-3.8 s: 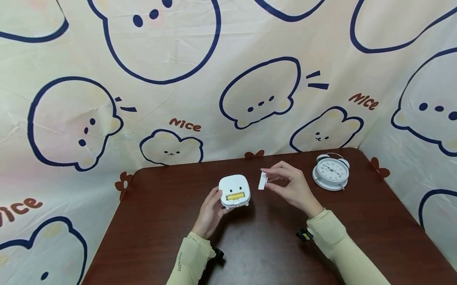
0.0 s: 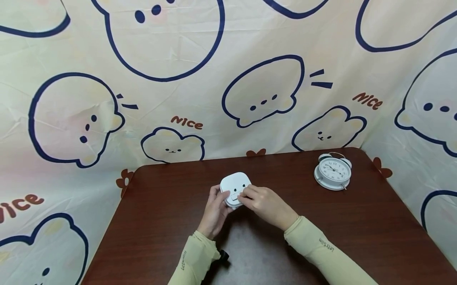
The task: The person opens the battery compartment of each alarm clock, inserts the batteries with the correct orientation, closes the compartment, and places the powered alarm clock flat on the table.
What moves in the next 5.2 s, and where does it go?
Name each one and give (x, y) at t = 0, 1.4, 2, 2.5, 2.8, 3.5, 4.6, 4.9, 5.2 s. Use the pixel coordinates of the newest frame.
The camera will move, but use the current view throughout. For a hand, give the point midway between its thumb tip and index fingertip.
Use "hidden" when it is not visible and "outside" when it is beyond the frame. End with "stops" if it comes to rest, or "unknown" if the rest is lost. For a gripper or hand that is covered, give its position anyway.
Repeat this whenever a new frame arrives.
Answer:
right hand: (237, 199) (240, 199) (239, 200) (241, 200) (241, 200) (240, 200) (237, 187) stops

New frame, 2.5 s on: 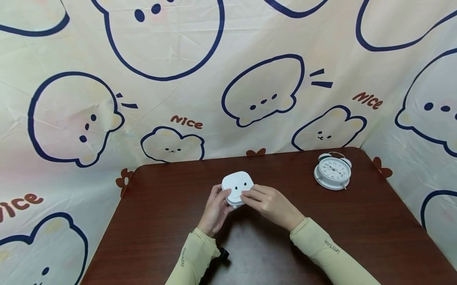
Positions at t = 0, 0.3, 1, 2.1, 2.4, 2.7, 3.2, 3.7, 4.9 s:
small white square alarm clock: (237, 188) (238, 188) (237, 188) (240, 189) (241, 189) (241, 190) (242, 189) (241, 192) (245, 193)
left hand: (224, 187) (224, 187) (224, 187) (227, 187) (228, 187) (228, 185) (227, 181) (228, 183) (235, 188)
right hand: (240, 200) (240, 199) (240, 199) (237, 186) (235, 187) (235, 187) (238, 184) (235, 188) (236, 192)

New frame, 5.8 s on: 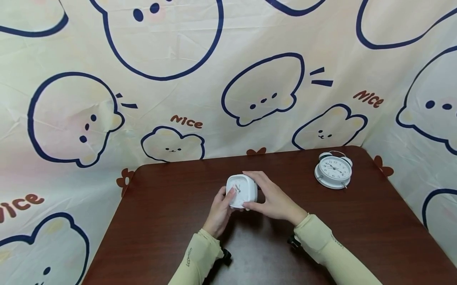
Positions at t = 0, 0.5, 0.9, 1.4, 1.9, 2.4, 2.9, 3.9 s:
small white square alarm clock: (241, 192) (242, 190) (243, 189) (238, 185) (217, 174) (197, 175) (190, 185) (192, 189)
left hand: (231, 188) (230, 188) (229, 189) (223, 184) (204, 174) (184, 175) (180, 186) (181, 189)
right hand: (238, 189) (241, 188) (244, 187) (240, 183) (220, 174) (201, 177) (192, 190) (193, 192)

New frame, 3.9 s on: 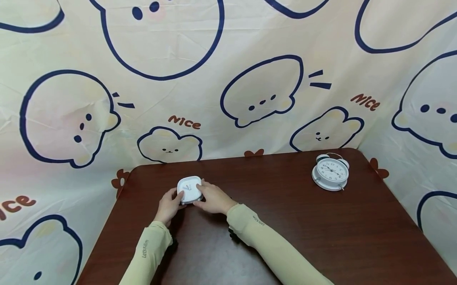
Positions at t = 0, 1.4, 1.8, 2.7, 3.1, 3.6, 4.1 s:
small white square alarm clock: (190, 190) (180, 178) (177, 174) stops
left hand: (178, 190) (177, 179) (173, 176) (172, 177) (170, 176) (199, 170) (236, 174)

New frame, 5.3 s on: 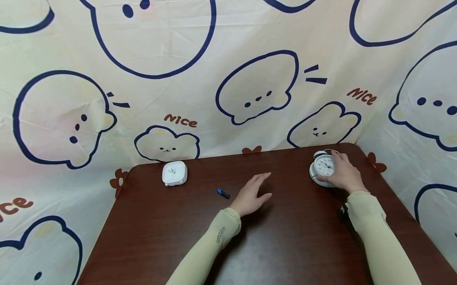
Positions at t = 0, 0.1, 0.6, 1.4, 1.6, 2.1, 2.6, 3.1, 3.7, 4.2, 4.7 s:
white twin-bell alarm clock: (326, 169) (326, 169) (309, 169) (261, 185) (259, 185) (252, 186) (251, 189) (251, 190) (251, 194) stops
left hand: (267, 183) (265, 183) (259, 181) (249, 179) (246, 179) (237, 180) (237, 184) (237, 186) (238, 190) stops
right hand: (320, 164) (319, 165) (304, 164) (254, 183) (253, 183) (261, 176) (260, 180) (259, 181) (258, 186) stops

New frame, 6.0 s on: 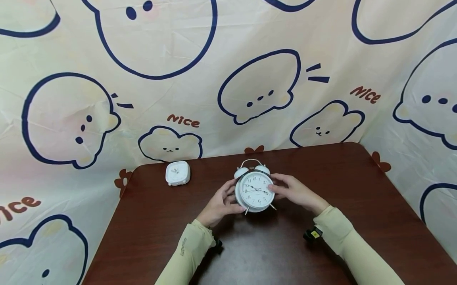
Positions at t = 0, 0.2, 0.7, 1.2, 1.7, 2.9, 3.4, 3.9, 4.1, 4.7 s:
white twin-bell alarm clock: (255, 190) (255, 189) (254, 188) (256, 187) (256, 187) (245, 186) (240, 187) (240, 188) (242, 187) (249, 187)
left hand: (238, 192) (238, 190) (237, 187) (240, 186) (239, 185) (231, 183) stops
right hand: (264, 182) (262, 183) (256, 182) (255, 179) (256, 181) (255, 181) (252, 179) (253, 177) (256, 175) (260, 177)

